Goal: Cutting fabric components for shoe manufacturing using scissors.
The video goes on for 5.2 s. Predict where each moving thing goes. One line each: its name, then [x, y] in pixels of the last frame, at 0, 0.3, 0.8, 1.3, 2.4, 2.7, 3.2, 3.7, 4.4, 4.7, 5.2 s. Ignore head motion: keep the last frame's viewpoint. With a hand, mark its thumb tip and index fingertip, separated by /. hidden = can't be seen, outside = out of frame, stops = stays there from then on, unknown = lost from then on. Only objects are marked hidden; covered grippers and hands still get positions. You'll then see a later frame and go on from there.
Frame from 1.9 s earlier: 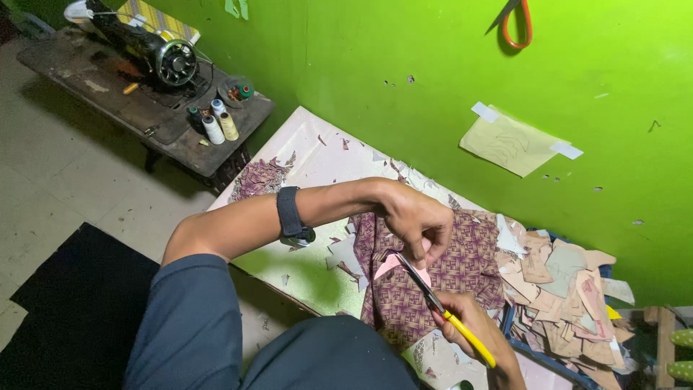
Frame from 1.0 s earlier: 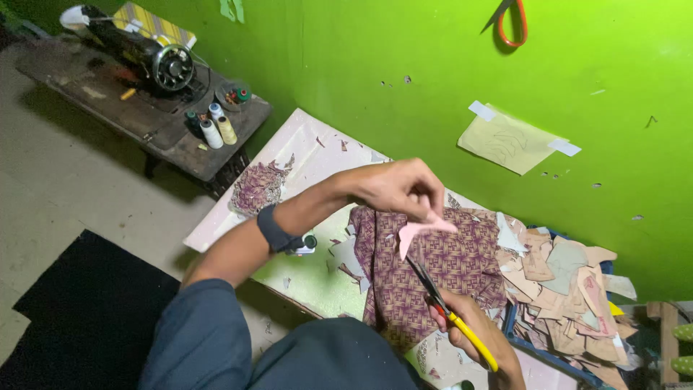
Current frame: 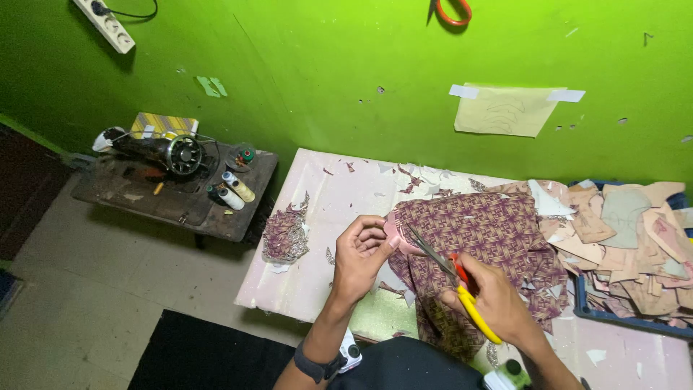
scissors with red and yellow handles: [456, 280] [468, 300] [465, 304] [460, 302] [451, 295] [450, 300] [444, 305] [495, 299] [490, 298] [494, 307] [489, 310]
small pink pattern template: [397, 238] [395, 241] [399, 249] [402, 251] [423, 270] [426, 276] [425, 270] [424, 259] [470, 284] [476, 298] [459, 329]
small purple fabric cutout: [401, 230] [399, 231] [407, 239] [411, 240] hidden hidden [420, 255] [424, 252] [440, 293] [446, 310] [456, 336]
left hand: [397, 241]/[389, 224] [392, 243]/[386, 226] [397, 252]/[394, 236] [400, 253]/[394, 239] [414, 262]/[409, 249] [417, 268]/[412, 256] [421, 270]/[415, 261] [423, 264]/[418, 243] [475, 293]/[470, 289] [482, 302]/[479, 301] [448, 341]/[448, 334]
right hand: [441, 292]/[466, 282] [458, 312]/[474, 304] [454, 312]/[473, 312] [448, 312]/[465, 310] [438, 310]/[452, 300] [436, 316]/[457, 308] [433, 315]/[438, 314] [487, 307]/[501, 304] [505, 315]/[503, 299] [504, 315]/[508, 315] [472, 316]/[464, 309]

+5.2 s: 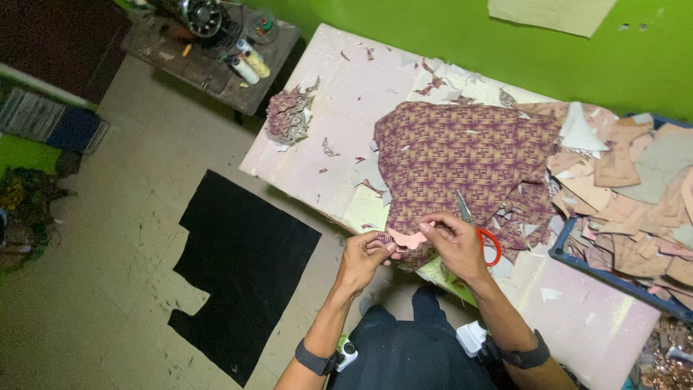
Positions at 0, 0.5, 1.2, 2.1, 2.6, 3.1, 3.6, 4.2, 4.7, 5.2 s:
small pink pattern template: [408, 238] [355, 300] [288, 224] [276, 134] [279, 128] [282, 122] [283, 157] [324, 245] [383, 256] [444, 213]
small purple fabric cutout: [394, 242] [304, 289] [242, 219] [247, 109] [261, 87] [258, 92] hidden hidden hidden hidden
left hand: [393, 245]/[398, 239] [304, 281]/[316, 280] [246, 227]/[253, 224] [256, 113]/[258, 113] [272, 104]/[272, 104] [254, 91]/[262, 105] [278, 142]/[284, 143] [317, 229]/[318, 225] [372, 239]/[375, 237] [434, 199]/[433, 199]
right hand: [425, 230]/[422, 222] [335, 278]/[333, 277] [269, 206]/[271, 211] [272, 117]/[272, 119] [273, 96]/[284, 102] [293, 107]/[294, 105] [300, 156]/[301, 155] [337, 261]/[342, 257] [386, 306]/[390, 303] [460, 268]/[461, 266]

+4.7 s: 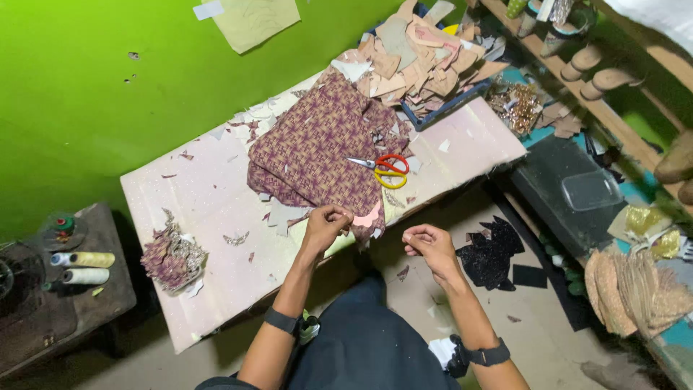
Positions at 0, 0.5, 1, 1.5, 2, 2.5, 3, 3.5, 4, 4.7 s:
scissors with red and yellow handles: [380, 168] [380, 168] [369, 168] [374, 166] [372, 111] [380, 97] [372, 110] [362, 92] [351, 101] [356, 80]
small pink pattern template: [368, 218] [362, 163] [358, 149] [345, 171] [382, 143] [389, 131] hidden hidden hidden hidden
large purple patterned fabric: [323, 149] [323, 149] [323, 149] [323, 149] [323, 149] [318, 154] [321, 136] [322, 131] stops
left hand: [350, 218]/[350, 217] [348, 163]/[347, 165] [345, 153]/[344, 156] [338, 180]/[338, 185] [373, 143]/[371, 151] [364, 219]/[362, 204] [332, 139]/[329, 145] [327, 100]/[328, 105] [330, 105]/[327, 109] [323, 120]/[313, 114]
right hand: [407, 238]/[406, 235] [404, 183]/[403, 183] [385, 174]/[382, 164] [388, 167]/[385, 160] [379, 139]/[378, 128] [386, 124]/[388, 115] [381, 129]/[382, 123] [369, 112]/[359, 103] [361, 113]/[353, 109] [371, 92]/[366, 87]

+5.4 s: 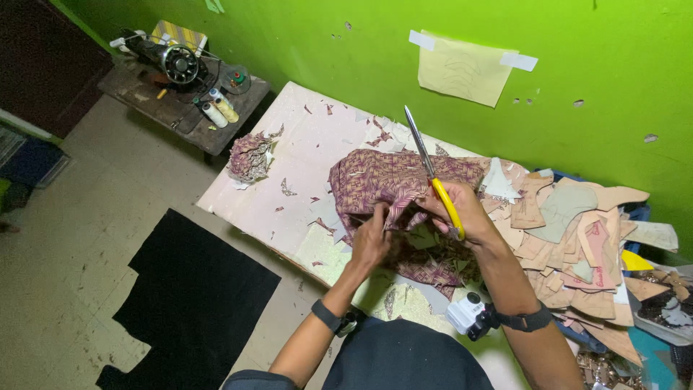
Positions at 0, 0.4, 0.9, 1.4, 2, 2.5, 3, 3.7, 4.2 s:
scissors with red and yellow handles: [434, 180] [464, 191] [427, 173] [414, 190] [436, 184] [441, 199] [470, 171] [498, 170] [388, 213]
large purple patterned fabric: [398, 200] [396, 194] [392, 202] [390, 205] [393, 204] [395, 197] [395, 194] [398, 206] [372, 199]
left hand: [389, 225]/[383, 204] [280, 177]/[280, 172] [379, 224]/[381, 244] [403, 235]/[391, 209] [399, 209]/[404, 211] [365, 201]/[386, 204] [375, 211]/[378, 207] [361, 243]/[362, 241] [346, 211]/[339, 210]
right hand: [422, 200]/[429, 204] [458, 212]/[458, 212] [415, 188]/[424, 199] [404, 207]/[410, 207] [422, 200]/[432, 204] [423, 217]/[435, 222] [441, 187]/[454, 187] [470, 195]/[483, 192] [371, 237]/[389, 217]

